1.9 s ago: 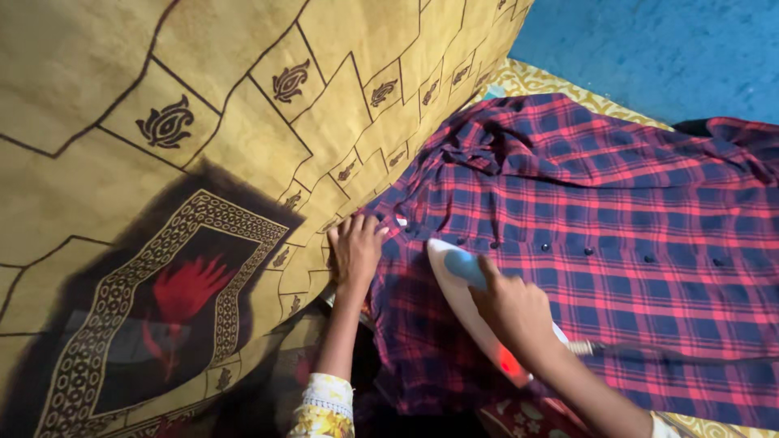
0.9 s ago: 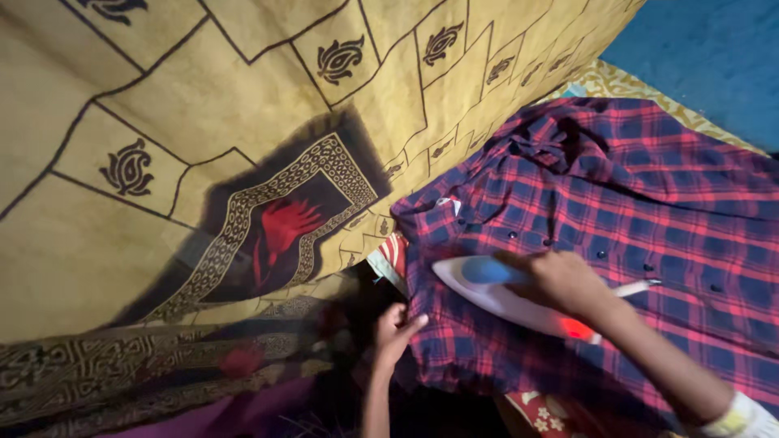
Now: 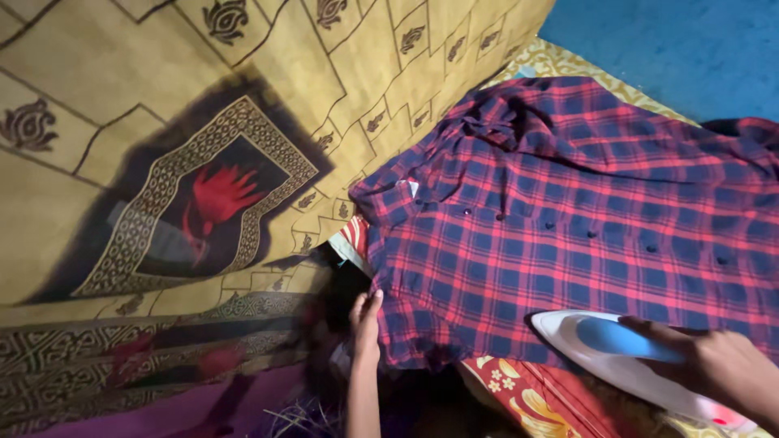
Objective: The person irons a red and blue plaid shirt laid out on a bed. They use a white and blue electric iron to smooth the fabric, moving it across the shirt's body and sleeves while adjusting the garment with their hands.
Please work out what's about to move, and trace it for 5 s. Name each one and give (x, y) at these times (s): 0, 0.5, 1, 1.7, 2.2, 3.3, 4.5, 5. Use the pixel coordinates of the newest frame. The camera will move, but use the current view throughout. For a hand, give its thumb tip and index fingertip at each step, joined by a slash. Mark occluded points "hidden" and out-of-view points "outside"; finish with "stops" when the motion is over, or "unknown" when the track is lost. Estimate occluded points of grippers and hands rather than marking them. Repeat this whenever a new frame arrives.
white and blue electric iron: (633, 363) (469, 303) (694, 435) (691, 435) (735, 369) (620, 388) (722, 400) outside
red and blue plaid shirt: (566, 231) (575, 242) (567, 248) stops
left hand: (379, 296)/(380, 300) (371, 277)/(374, 262) (476, 276)/(464, 240) (470, 272)/(463, 236) (473, 270)/(459, 234) (472, 292)/(471, 256) (473, 294)/(472, 257) (458, 286)/(448, 248)
right hand: (640, 366)/(614, 314) (479, 303)/(469, 267) (712, 429)/(744, 392) (733, 414)/outside outside (659, 379)/(690, 344) (772, 379)/outside outside

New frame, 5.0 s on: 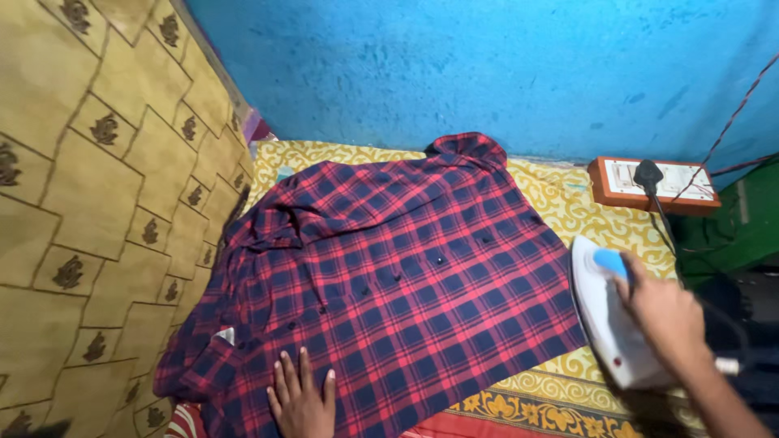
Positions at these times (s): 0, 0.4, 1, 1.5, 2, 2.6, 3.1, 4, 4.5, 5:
white and blue electric iron: (616, 310) (581, 228) (569, 201) stops
red and blue plaid shirt: (377, 286) (377, 286) (379, 287) (392, 287) (398, 287) (376, 265) (391, 262) (406, 312) stops
left hand: (331, 374)/(300, 351) (323, 355)/(294, 331) (241, 410)/(234, 410) outside (295, 350)/(267, 327) (241, 248)/(224, 248) (238, 264)/(228, 261) (216, 351)/(215, 311) (220, 339)/(212, 317) (178, 373)/(174, 361)
right hand: (614, 285)/(625, 255) (576, 206)/(579, 178) (575, 311)/(610, 305) (591, 314)/(627, 315) (456, 294)/(481, 257) (421, 139)/(420, 137) (463, 141)/(465, 132) (444, 215)/(443, 211) (475, 192)/(472, 188) (537, 253)/(537, 235)

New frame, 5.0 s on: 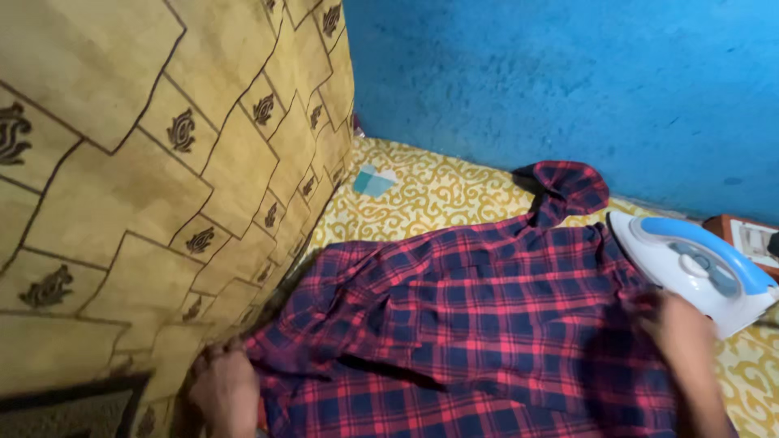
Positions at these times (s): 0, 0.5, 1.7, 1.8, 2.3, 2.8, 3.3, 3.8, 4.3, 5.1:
red and blue plaid shirt: (469, 341) (473, 323) (452, 288) (449, 286) (459, 287) (450, 297) (473, 294) (460, 321) (458, 322) (481, 321)
left hand: (247, 352)/(245, 339) (390, 264)/(377, 244) (390, 187)/(382, 163) (400, 193)/(390, 178) (358, 187)/(366, 179) (363, 208)/(361, 199) (431, 268)/(417, 233) (296, 348)/(296, 323) (258, 332)/(260, 331) (380, 301)/(358, 270)
right hand: (637, 320)/(640, 300) (597, 264)/(612, 257) (577, 201)/(578, 188) (572, 200)/(571, 199) (579, 200)/(584, 193) (576, 187)/(577, 184) (465, 251)/(474, 220) (584, 319)/(571, 285) (602, 301)/(601, 284) (415, 311)/(419, 276)

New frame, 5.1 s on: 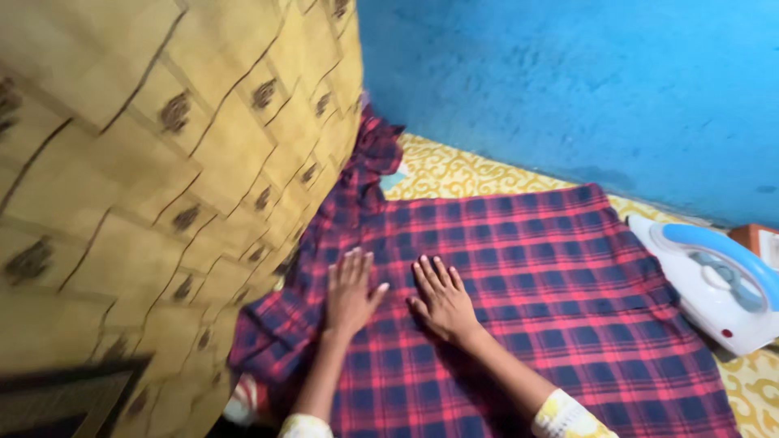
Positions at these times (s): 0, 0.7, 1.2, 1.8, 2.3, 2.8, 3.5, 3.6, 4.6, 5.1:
white and blue electric iron: (712, 280) (712, 280) (712, 280) (748, 303) (441, 278) (474, 229) (538, 228) (553, 226) (644, 278) (706, 344)
red and blue plaid shirt: (487, 310) (467, 308) stops
left hand: (384, 285)/(364, 253) (401, 218)/(392, 193) (395, 255)/(373, 227) (496, 356)/(491, 336) (388, 265)/(378, 239) (398, 242)/(379, 219) (448, 223)/(429, 199) (445, 223)/(427, 198) (417, 265)/(402, 240) (454, 310)/(435, 279)
right hand: (419, 296)/(426, 262) (536, 207)/(547, 185) (599, 239)/(609, 227) (752, 285)/outside (440, 253)/(435, 222) (478, 204)/(472, 179) (546, 205)/(539, 176) (561, 204)/(557, 175) (668, 256)/(654, 222) (700, 310)/(717, 277)

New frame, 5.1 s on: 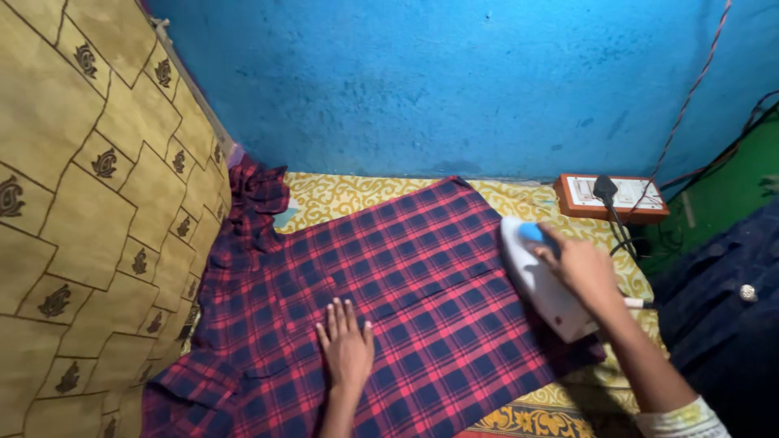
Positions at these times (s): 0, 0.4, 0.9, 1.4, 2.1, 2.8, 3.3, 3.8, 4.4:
white and blue electric iron: (545, 277) (488, 248) (511, 246) (546, 296) (543, 306) (529, 356) (513, 381) (486, 382) (566, 317)
left hand: (366, 322)/(342, 300) (380, 332)/(356, 309) (378, 333)/(354, 309) (379, 337)/(355, 311) (376, 356)/(351, 328) (377, 362)/(350, 337) (377, 375)/(351, 349) stops
right hand: (536, 253)/(540, 225) (484, 227)/(480, 204) (512, 223)/(500, 195) (547, 278)/(544, 247) (544, 289)/(539, 257) (528, 343)/(516, 302) (524, 384)/(508, 334) (495, 382)/(477, 334) (570, 301)/(571, 268)

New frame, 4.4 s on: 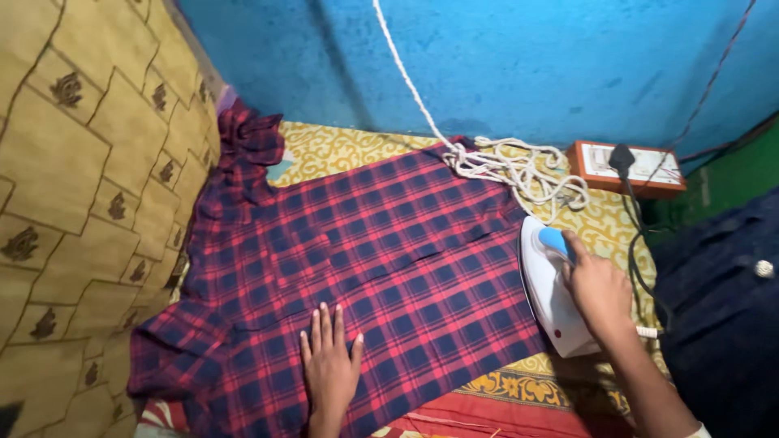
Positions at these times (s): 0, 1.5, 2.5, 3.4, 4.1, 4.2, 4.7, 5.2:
white and blue electric iron: (557, 285) (424, 242) (448, 197) (474, 175) (379, 236) (349, 246) (349, 208) (418, 186)
left hand: (360, 336)/(335, 306) (359, 233)/(338, 212) (373, 211)/(347, 191) (373, 217)/(346, 196) (301, 258)/(272, 239) (292, 263)/(262, 244) (287, 265)/(255, 248) (288, 270)/(257, 251)
right hand: (564, 269)/(569, 235) (422, 226)/(415, 191) (447, 175)/(441, 149) (474, 158)/(467, 127) (371, 217)/(354, 186) (337, 226)/(323, 197) (341, 182)/(332, 159) (415, 164)/(408, 139)

